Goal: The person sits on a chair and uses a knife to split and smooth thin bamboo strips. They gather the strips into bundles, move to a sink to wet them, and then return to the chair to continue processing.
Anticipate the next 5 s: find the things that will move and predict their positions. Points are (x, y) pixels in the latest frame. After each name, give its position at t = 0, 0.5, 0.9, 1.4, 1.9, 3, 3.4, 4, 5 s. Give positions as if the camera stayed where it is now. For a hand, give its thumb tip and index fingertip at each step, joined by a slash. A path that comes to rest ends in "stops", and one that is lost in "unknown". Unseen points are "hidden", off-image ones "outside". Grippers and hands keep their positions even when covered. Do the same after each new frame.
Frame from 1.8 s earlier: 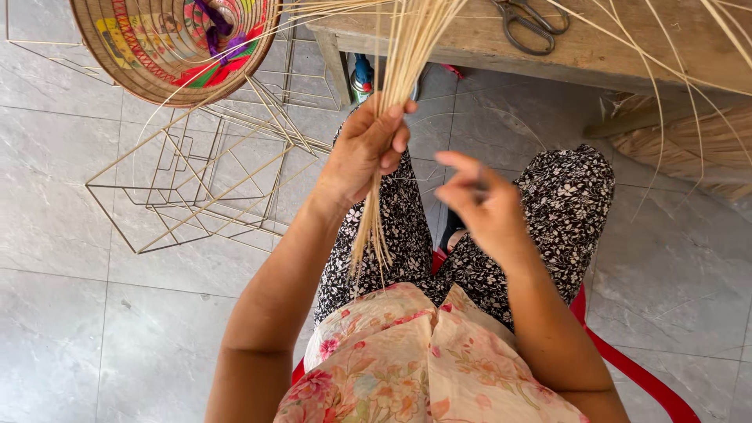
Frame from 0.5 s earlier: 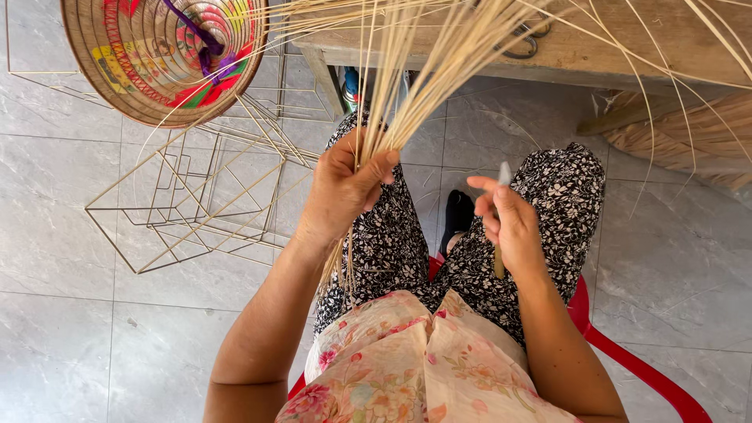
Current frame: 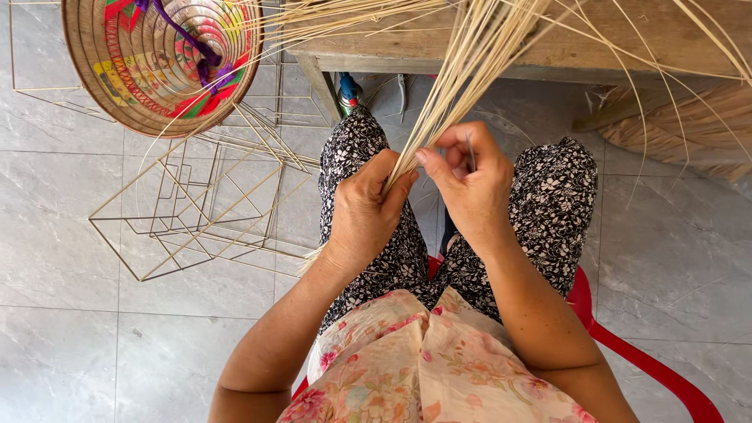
small knife with bamboo handle: (469, 165) (471, 160) (483, 161) (467, 165) (454, 173) (485, 156) (464, 148) (462, 156) (700, 150)
fanned bundle of thin bamboo strips: (437, 115) (442, 118) (436, 125) (425, 126) (439, 115) (435, 126) (444, 117) (438, 119) (307, 124)
left hand: (413, 174)/(403, 176) (411, 180)/(399, 184) (404, 181)/(402, 186) (398, 176)/(405, 182) (404, 182)/(405, 189) (396, 182)/(407, 169) (401, 189)/(405, 174) (396, 188)/(402, 175) (279, 181)/(299, 185)
right hand: (422, 150)/(442, 145) (429, 142)/(429, 147) (438, 151)/(440, 140) (428, 150)/(429, 158) (413, 157)/(418, 135) (445, 136)/(448, 105) (422, 143)/(423, 131) (421, 140)/(419, 145) outside

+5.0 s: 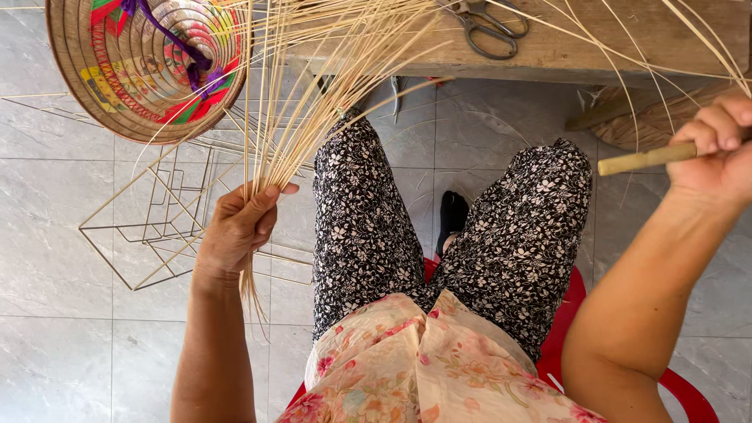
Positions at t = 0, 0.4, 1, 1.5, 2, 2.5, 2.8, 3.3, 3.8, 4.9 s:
small knife with bamboo handle: (693, 149) (494, 212) (583, 148) (541, 71) (558, 93) (625, 79) (704, 105) (576, 119) (516, 164) (440, 80)
fanned bundle of thin bamboo strips: (300, 129) (338, 134) (400, 154) (410, 167) (396, 162) (382, 167) (371, 160) (383, 149) (342, 122) (421, 61)
left hand: (272, 187)/(293, 191) (329, 200)/(340, 195) (357, 218)/(358, 231) (357, 234)/(360, 239) (341, 237)/(345, 242) (332, 238)/(338, 242) (325, 230)/(329, 236) (332, 221)/(341, 223) (329, 185)/(343, 194) (424, 142)/(420, 134)
right hand: outside/(751, 119) (495, 181)/(466, 177) (556, 114)/(556, 86) (517, 56)/(525, 74) (511, 87)/(521, 64) (631, 23)/(623, 44) (700, 56)/(736, 43) (541, 90)/(538, 86) (508, 127)/(481, 135) (392, 79)/(393, 76)

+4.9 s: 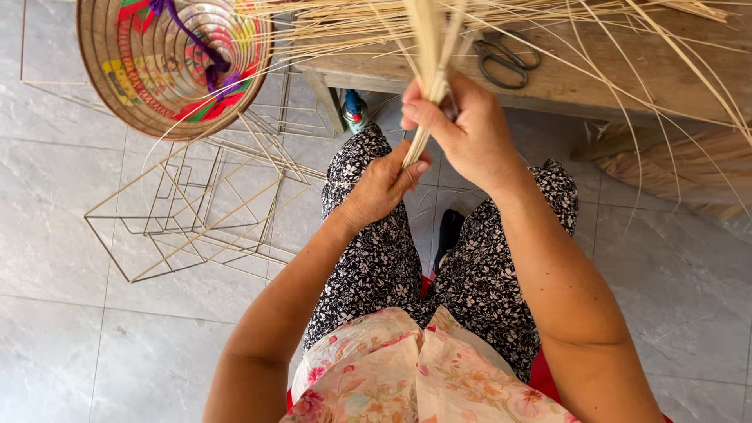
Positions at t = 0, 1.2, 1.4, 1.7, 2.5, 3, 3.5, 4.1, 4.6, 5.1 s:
small knife with bamboo handle: (450, 108) (434, 114) (426, 114) (423, 124) (433, 160) (444, 166) (464, 169) (459, 167) (475, 150) (543, 105)
fanned bundle of thin bamboo strips: (432, 88) (426, 64) (420, 64) (405, 66) (207, 44) (206, 56) (195, 39) stops
large loose pile of bamboo strips: (493, 14) (493, 14) (493, 14) (493, 14) (493, 14) (493, 14) (493, 14) (493, 14) (493, 14) outside
left hand: (429, 163)/(427, 155) (411, 166)/(413, 162) (406, 168)/(406, 167) (397, 163)/(401, 168) (240, 70)/(240, 76) (249, 86)/(239, 90) (205, 113)/(204, 108) (307, 87)/(309, 83) (366, 64)/(366, 53) (396, 42)/(399, 35)
right hand: (404, 103)/(405, 100) (392, 99)/(394, 99) (388, 106)/(390, 102) (386, 109)/(382, 98) (402, 140)/(396, 141) (424, 139)/(414, 143) (452, 130)/(440, 134) (442, 132)/(431, 137) (466, 110)/(452, 115) (548, 57)/(534, 63)

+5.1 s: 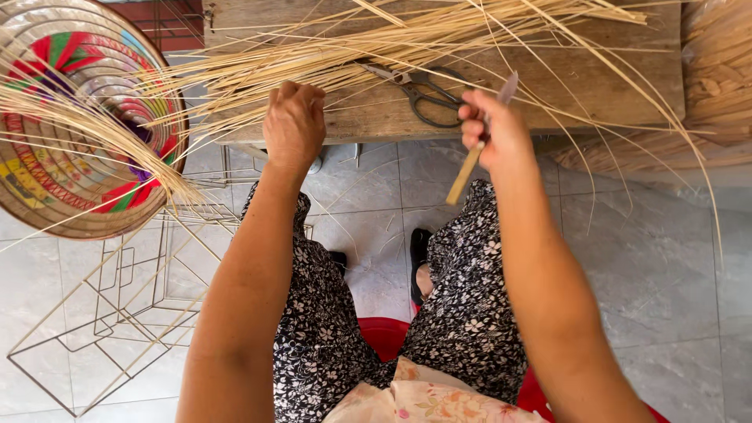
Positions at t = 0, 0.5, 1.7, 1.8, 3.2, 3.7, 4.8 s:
small knife with bamboo handle: (483, 137) (479, 68) (449, 83) (478, 80) (449, 44) (452, 58) (412, 96)
dark metal scissors: (421, 89) (421, 89) (416, 79) (445, 82) (474, 81) stops
large loose pile of bamboo strips: (376, 53) (365, 20) (371, 13) (364, 5) (383, 22) (390, 27) (382, 46)
left hand: (320, 101)/(321, 94) (331, 76)/(329, 60) (320, 25)/(307, 26) (313, 11)/(301, 13) (283, 15)/outside (332, 102)/(338, 101) (365, 190)/(359, 169)
right hand: (479, 91)/(467, 96) (479, 21)/(468, 29) (442, 107)/(449, 86) (473, 110)/(477, 91) (436, 50)/(430, 40) (442, 70)/(443, 69) (373, 97)/(382, 94)

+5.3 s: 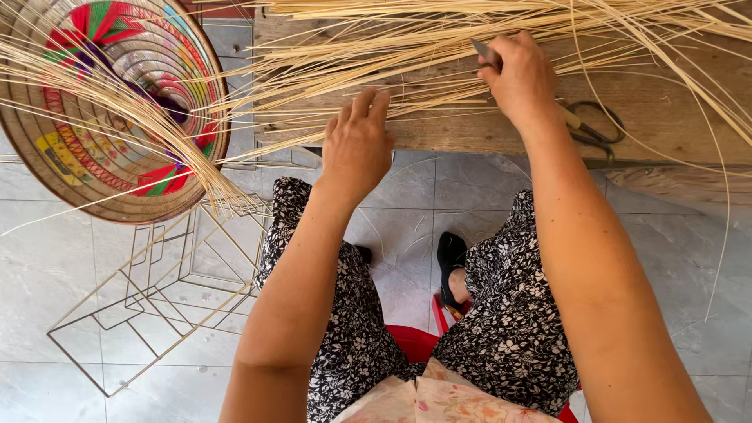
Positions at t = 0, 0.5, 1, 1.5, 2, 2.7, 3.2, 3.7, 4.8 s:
small knife with bamboo handle: (523, 82) (518, 70) (636, 65) (572, 68) (530, 79) (524, 63) (476, 67) (437, 80) (503, 99)
large loose pile of bamboo strips: (447, 49) (449, 42) (463, 33) stops
single thin bamboo strip: hidden hidden (582, 49) (539, 41) (497, 37) outside outside (401, 19) hidden
left hand: (392, 132)/(388, 98) (379, 143)/(379, 126) (369, 119)/(371, 117) (378, 74)/(375, 72) (401, 67)/(400, 59) (348, 34)/(351, 16) (360, 29)/(367, 20) (387, 44)/(396, 24) (322, 36)/(338, 47)
right hand: (478, 72)/(488, 64) (486, 57)/(490, 49) outside/(638, 3) (544, 49)/(539, 46) (497, 56)/(487, 53) (486, 33)/(489, 32) (441, 49)/(441, 50) (403, 74)/(404, 66) (449, 89)/(457, 84)

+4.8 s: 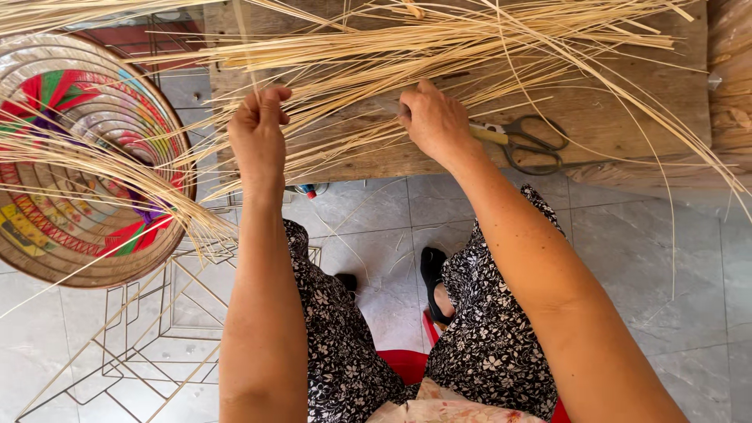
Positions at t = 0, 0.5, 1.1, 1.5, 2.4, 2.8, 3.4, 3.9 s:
small knife with bamboo handle: (452, 122) (477, 67) (483, 90) (472, 65) (468, 96) (397, 64) (382, 49) (509, 53)
large loose pile of bamboo strips: (411, 61) (414, 69) (408, 68) (410, 75) (395, 104) (406, 100) stops
small bunch of a few bamboo strips: (247, 53) (313, 58) (311, 46) (324, 52) (290, 44) (283, 53) (220, 42) (254, 26)
wide split bamboo strip: hidden hidden hidden hidden (318, 35) (318, 35) (293, 27) (265, 17)
left hand: (273, 88)/(290, 95) (312, 105)/(314, 101) (305, 95)/(307, 86) (305, 103)/(311, 108) (293, 94)/(299, 83) (293, 98)/(302, 94) (261, 75)/(269, 43) (296, 75)/(300, 57)
right hand: (402, 118)/(408, 114) (466, 63)/(459, 38) (469, 82)/(459, 87) (466, 65)/(457, 35) (426, 81)/(427, 84) (361, 50)/(367, 49) (352, 19)/(351, 25) (501, 55)/(498, 29)

